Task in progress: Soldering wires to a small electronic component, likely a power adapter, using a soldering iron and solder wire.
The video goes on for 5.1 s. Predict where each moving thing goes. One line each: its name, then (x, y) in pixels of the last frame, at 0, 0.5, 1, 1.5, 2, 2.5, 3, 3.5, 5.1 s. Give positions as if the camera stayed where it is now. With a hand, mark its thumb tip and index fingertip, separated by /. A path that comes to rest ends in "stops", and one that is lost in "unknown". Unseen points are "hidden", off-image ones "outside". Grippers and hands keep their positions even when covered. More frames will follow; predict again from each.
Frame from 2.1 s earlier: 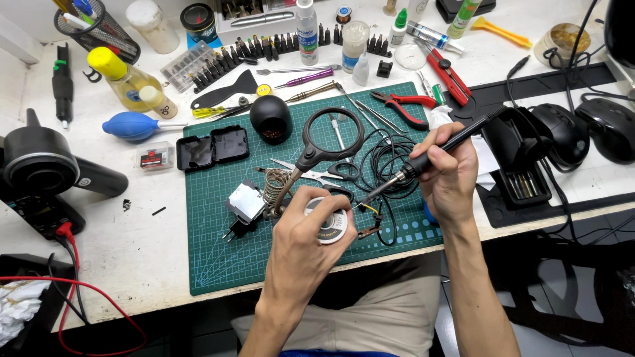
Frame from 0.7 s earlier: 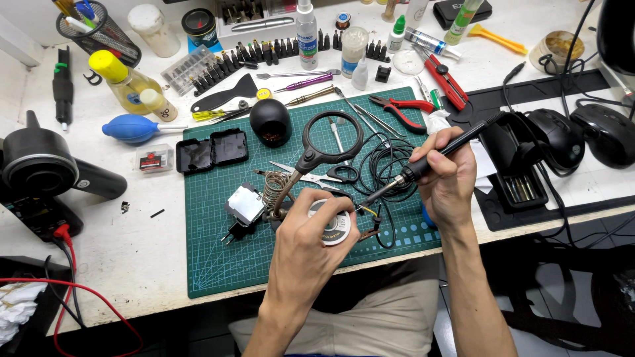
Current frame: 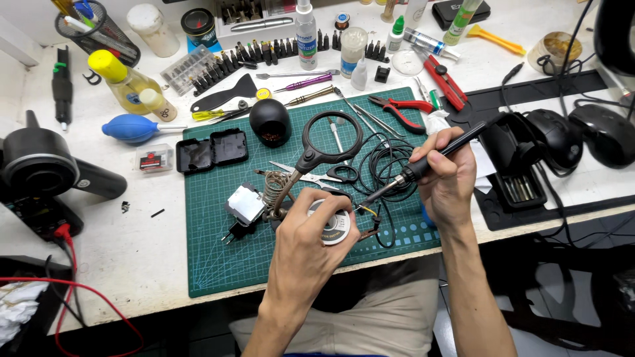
white solder wire spool: (330, 223) (330, 221) (332, 222) (334, 222) (334, 222) (327, 221) (325, 221) (324, 220) (167, 257)
left hand: (351, 217)/(348, 208) (353, 216)/(350, 208) (355, 216)/(353, 210) (355, 215)/(353, 209) (356, 216)/(353, 210) (350, 215)/(348, 208) (346, 215)/(346, 208) (346, 214)/(345, 207) (179, 274)/(168, 222)

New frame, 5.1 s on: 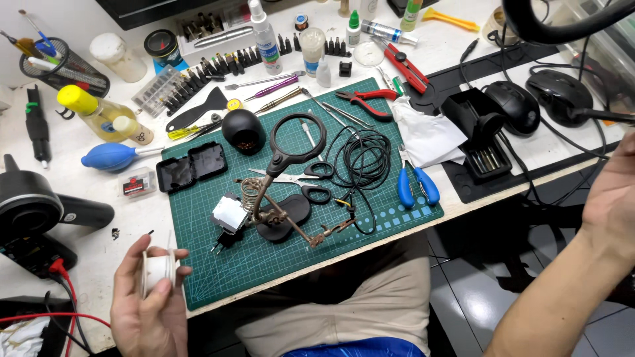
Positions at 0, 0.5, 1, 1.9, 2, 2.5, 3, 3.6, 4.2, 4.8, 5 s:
black soldering iron: hidden outside (540, 140) (496, 130) stops
white solder wire spool: (159, 273) (148, 265) (140, 259) (187, 208) stops
opened power adapter: (229, 215) (229, 215) (229, 215) (229, 215) (229, 215) (229, 215) (212, 232) (303, 229) (307, 226) (318, 216) (318, 216)

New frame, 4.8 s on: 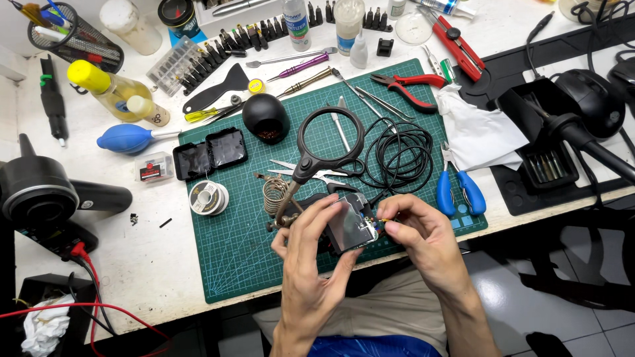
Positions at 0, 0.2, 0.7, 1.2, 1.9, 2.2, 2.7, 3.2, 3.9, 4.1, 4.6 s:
opened power adapter: (350, 224) (350, 223) (332, 227) (296, 254) (280, 275) (314, 260) (337, 238) (338, 235) (354, 223) (360, 218) (363, 213)
silver tweezers: (384, 104) (384, 104) (384, 104) (384, 104) (374, 94) (433, 89) (468, 226) (429, 225) (452, 218) (455, 217) (451, 220)
left hand: (358, 247)/(339, 209) (355, 248)/(338, 203) (344, 251)/(318, 202) (298, 282)/(269, 233) (271, 311)/(255, 254) (314, 289)/(292, 239) (350, 261)/(324, 221) (351, 258)/(324, 217) (362, 247)/(348, 209) (360, 240)/(353, 200) (360, 232)/(357, 190)
right hand: (388, 223)/(386, 219) (387, 224)/(387, 219) (407, 222)/(403, 202) (464, 184)/(459, 178) (379, 106)/(380, 101) (421, 112)/(423, 104) (449, 230)/(453, 218) (406, 227)/(414, 218) (432, 220)/(440, 215) (439, 217)/(447, 216) (432, 218)/(441, 213)

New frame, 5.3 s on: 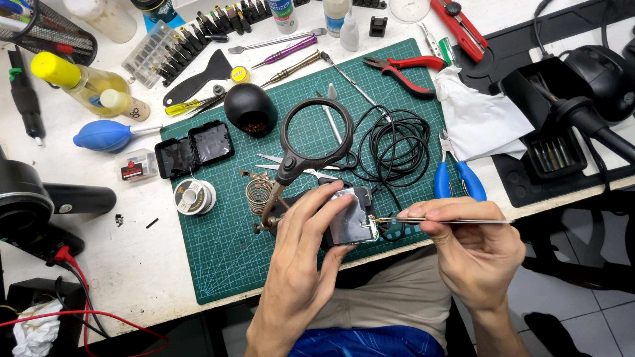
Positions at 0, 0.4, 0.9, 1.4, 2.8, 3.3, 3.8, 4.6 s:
opened power adapter: (350, 217) (348, 215) (342, 217) (222, 269) (225, 241) stops
silver tweezers: (446, 220) (444, 215) (445, 209) (430, 205) (468, 197) (422, 182) stops
left hand: (347, 240)/(345, 197) (344, 238)/(355, 209) (340, 243)/(351, 215) (232, 292)/(208, 273) (246, 276)/(229, 270) (383, 239)/(365, 220) (386, 236)/(382, 225) (386, 237)/(386, 229)
right hand: (424, 222)/(435, 218) (424, 218)/(435, 214) (426, 212)/(436, 211) (431, 203)/(429, 199) (454, 184)/(461, 149) (402, 188)/(427, 146) (393, 225)/(387, 217) (392, 227)/(391, 224)

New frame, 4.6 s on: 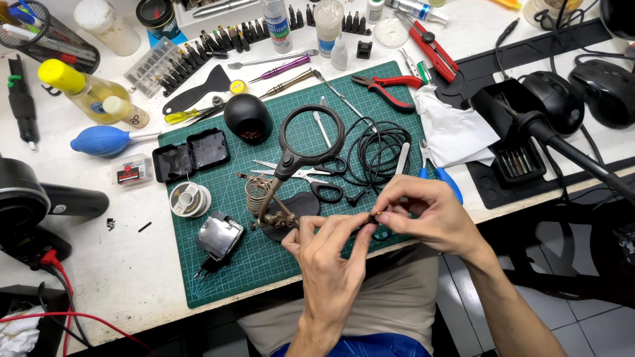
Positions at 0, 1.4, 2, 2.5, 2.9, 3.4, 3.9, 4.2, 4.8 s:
right hand: (378, 218)/(377, 215) (386, 215)/(388, 208) (377, 222)/(372, 207) (403, 226)/(422, 189) (395, 219)/(396, 215) (392, 222)/(390, 219) (401, 216)/(404, 203) (391, 216)/(397, 208) (405, 208)/(406, 206)

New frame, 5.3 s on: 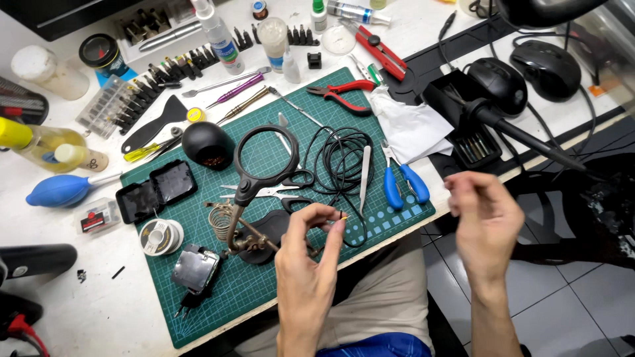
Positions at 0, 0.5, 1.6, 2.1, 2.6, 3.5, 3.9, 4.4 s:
black soldering iron: (488, 116) (488, 120) (583, 183) (581, 185) (477, 213) (461, 224) (457, 224) (452, 226)
silver tweezers: (364, 177) (364, 177) hidden (428, 206) (282, 245) (305, 233) (313, 230) (315, 228)
left hand: (341, 224)/(339, 215) (337, 223)/(320, 213) (374, 174)/(359, 156) (410, 230)/(423, 212) (292, 245)/(283, 238) (321, 230)/(311, 218) (326, 228)/(322, 217) (328, 228)/(325, 219)
right hand: (447, 184)/(438, 183) (497, 120)/(498, 112) (618, 204)/(599, 190) (609, 201)/(596, 198) (497, 224)/(499, 208) (477, 236)/(482, 215) (473, 236)/(476, 217) (469, 238)/(474, 220)

